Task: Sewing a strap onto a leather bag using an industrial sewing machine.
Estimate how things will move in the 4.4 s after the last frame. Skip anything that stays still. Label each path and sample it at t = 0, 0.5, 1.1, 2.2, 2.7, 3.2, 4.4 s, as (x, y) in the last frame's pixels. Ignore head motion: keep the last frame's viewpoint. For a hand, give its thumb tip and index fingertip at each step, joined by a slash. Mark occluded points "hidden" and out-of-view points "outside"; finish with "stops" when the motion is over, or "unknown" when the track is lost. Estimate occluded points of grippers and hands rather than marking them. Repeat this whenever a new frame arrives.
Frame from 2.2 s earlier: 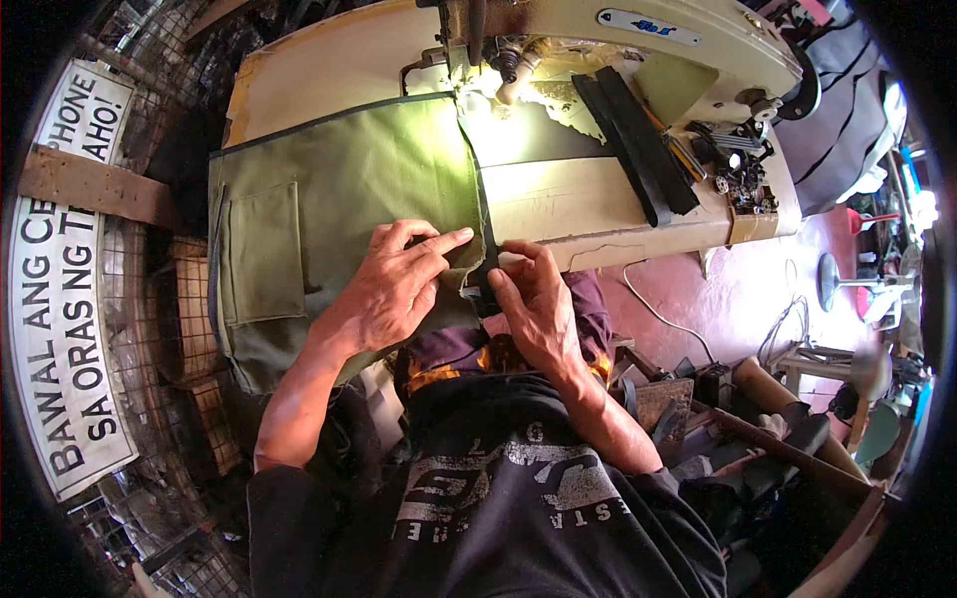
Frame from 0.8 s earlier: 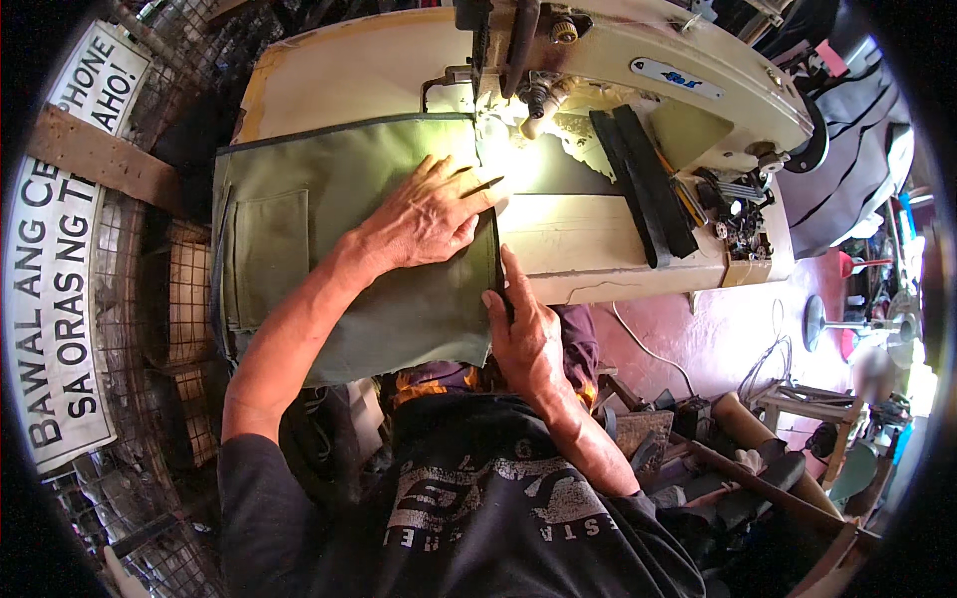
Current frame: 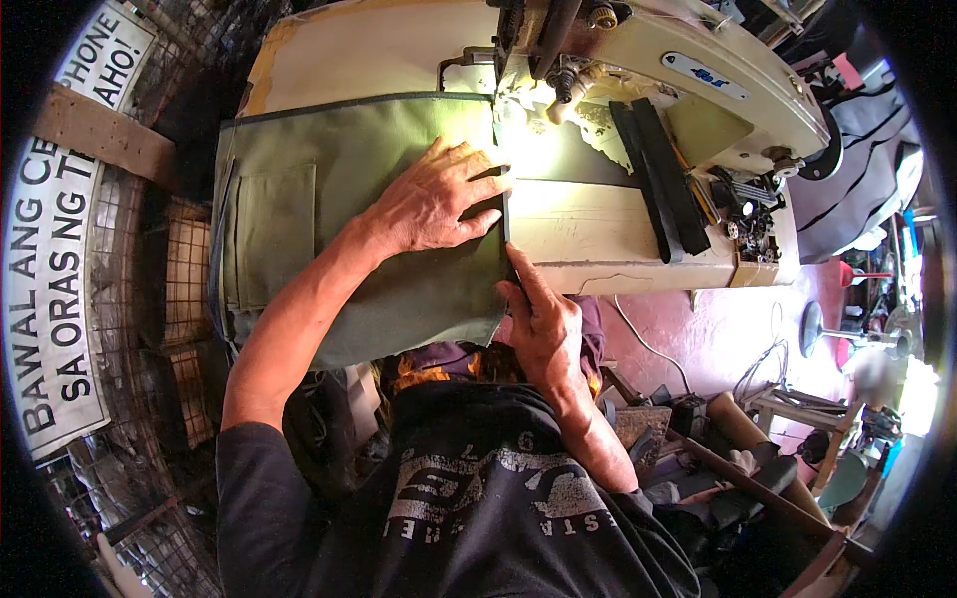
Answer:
olive green bag panel with pocket: (362, 220) (362, 220) (360, 218) (362, 190) (365, 189) (366, 174) (373, 171)
black binding strip: (505, 217) (504, 214) (503, 205) (503, 178) (500, 172) (502, 157) (504, 157)
left hand: (490, 211)/(511, 183) (480, 203)/(506, 182) (487, 196)/(507, 170) (486, 157)/(502, 136) (489, 205)/(504, 169) (486, 182)/(500, 156) (486, 203)/(518, 174)
right hand: (503, 288)/(515, 247) (507, 291)/(512, 249) (522, 312)/(515, 249) (511, 253)/(505, 212) (512, 254)/(506, 209) (510, 227)/(502, 181) (552, 301)/(540, 242)

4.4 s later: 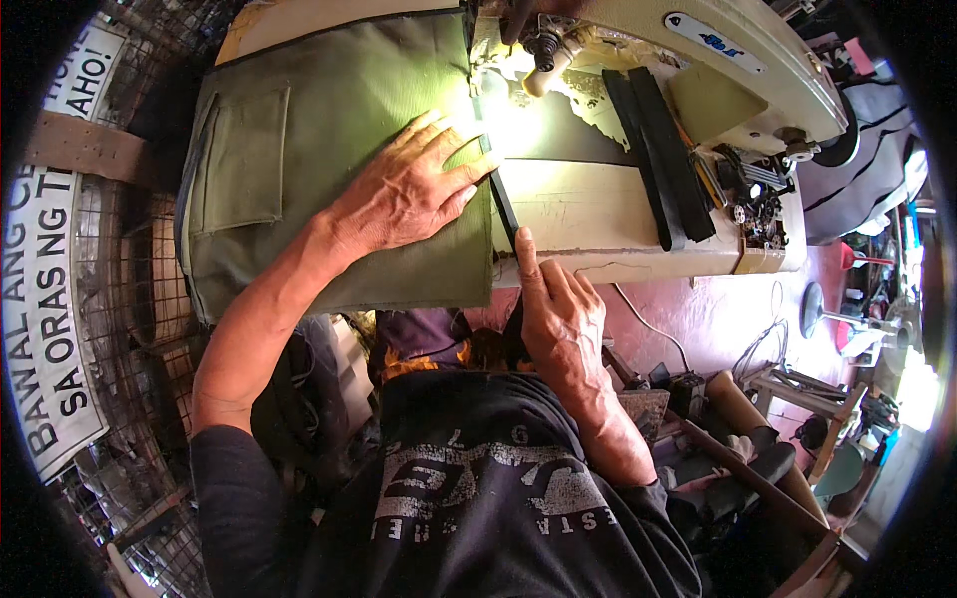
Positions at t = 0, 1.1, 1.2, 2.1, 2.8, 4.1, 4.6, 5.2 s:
olive green bag panel with pocket: (338, 158) (337, 158) (337, 158) (337, 159) (338, 162) (340, 157) (336, 119) (338, 95)
black binding strip: (483, 135) (482, 136) (483, 136) (482, 133) (481, 134) (476, 123) (471, 85) (466, 71)
left hand: (464, 186)/(499, 153) (469, 192)/(497, 155) (468, 193)/(497, 155) (473, 194)/(497, 158) (447, 286)/(478, 237) (463, 197)/(485, 161) (455, 136)/(461, 121) (447, 123)/(455, 105)
right hand: (540, 292)/(524, 229) (593, 313)/(607, 264) (605, 315)/(617, 272) (565, 268)/(576, 248) (513, 217)/(508, 208) (499, 265)/(491, 208) (487, 193)/(479, 145) (475, 167)/(468, 125)

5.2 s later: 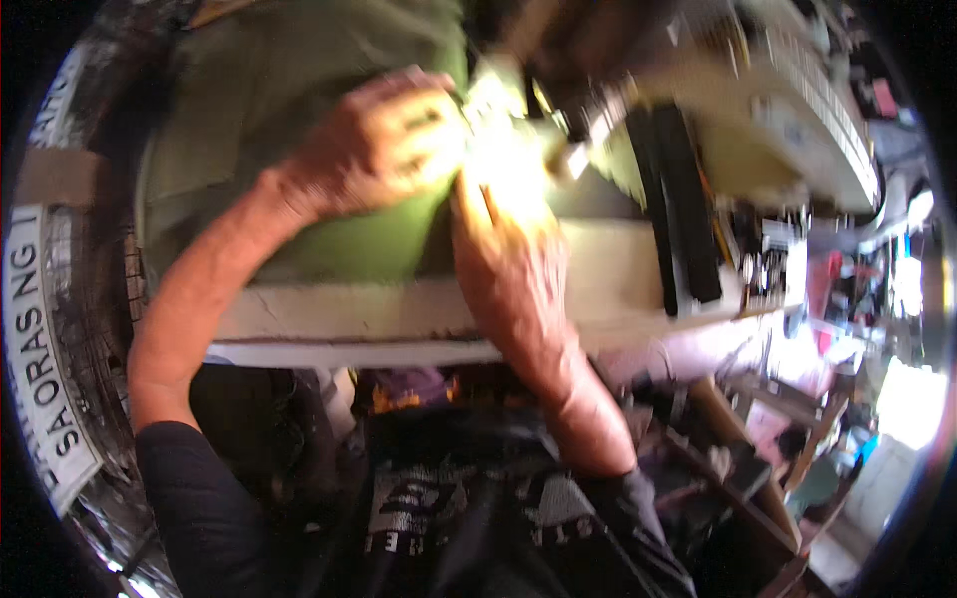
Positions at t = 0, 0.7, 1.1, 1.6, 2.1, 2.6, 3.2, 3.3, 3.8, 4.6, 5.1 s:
olive green bag panel with pocket: (307, 120) (310, 140) (310, 140) (310, 140) (310, 140) (310, 140) (311, 119) stops
black binding strip: (464, 97) (467, 135) (467, 135) (467, 135) (467, 135) (467, 135) (471, 109) stops
long black binding strip: hidden hidden (571, 369) (603, 377) (607, 369) (528, 307) (502, 297) (500, 300) (497, 298) (478, 310) (465, 297)
left hand: (438, 161)/(448, 141) (547, 342)/(562, 315) (542, 403)/(540, 386) (467, 369)/(467, 355) (398, 308)/(409, 285) (453, 291)/(454, 257) (444, 203)/(430, 192) (448, 197)/(433, 183) (445, 203)/(432, 190) (437, 260)/(463, 239) (434, 209)/(464, 182)
right hand: (470, 219)/(462, 168) (570, 347)/(579, 326) (586, 370)/(564, 349) (707, 380)/(699, 359) (770, 394)/(760, 384) (540, 255)/(538, 247) (511, 249)/(511, 235) (508, 249)/(510, 232) (499, 250)/(503, 233) (487, 250)/(490, 235) (478, 279)/(483, 262)

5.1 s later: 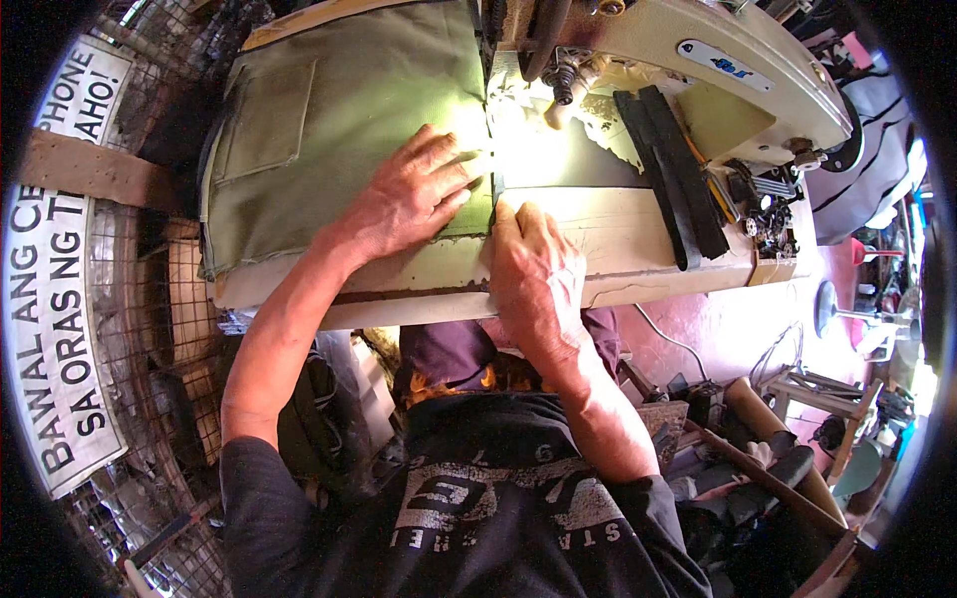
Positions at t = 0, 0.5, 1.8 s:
olive green bag panel with pocket: (356, 123) (358, 122) (363, 92)
black binding strip: (489, 108) (487, 102) (482, 61)
long black binding strip: (495, 262) (493, 247) (483, 206)
left hand: (465, 188)/(487, 164) (463, 206)/(498, 184) (466, 172)/(487, 145)
right hand: (505, 245)/(508, 229) (506, 251)/(509, 216) (509, 207)/(503, 160)

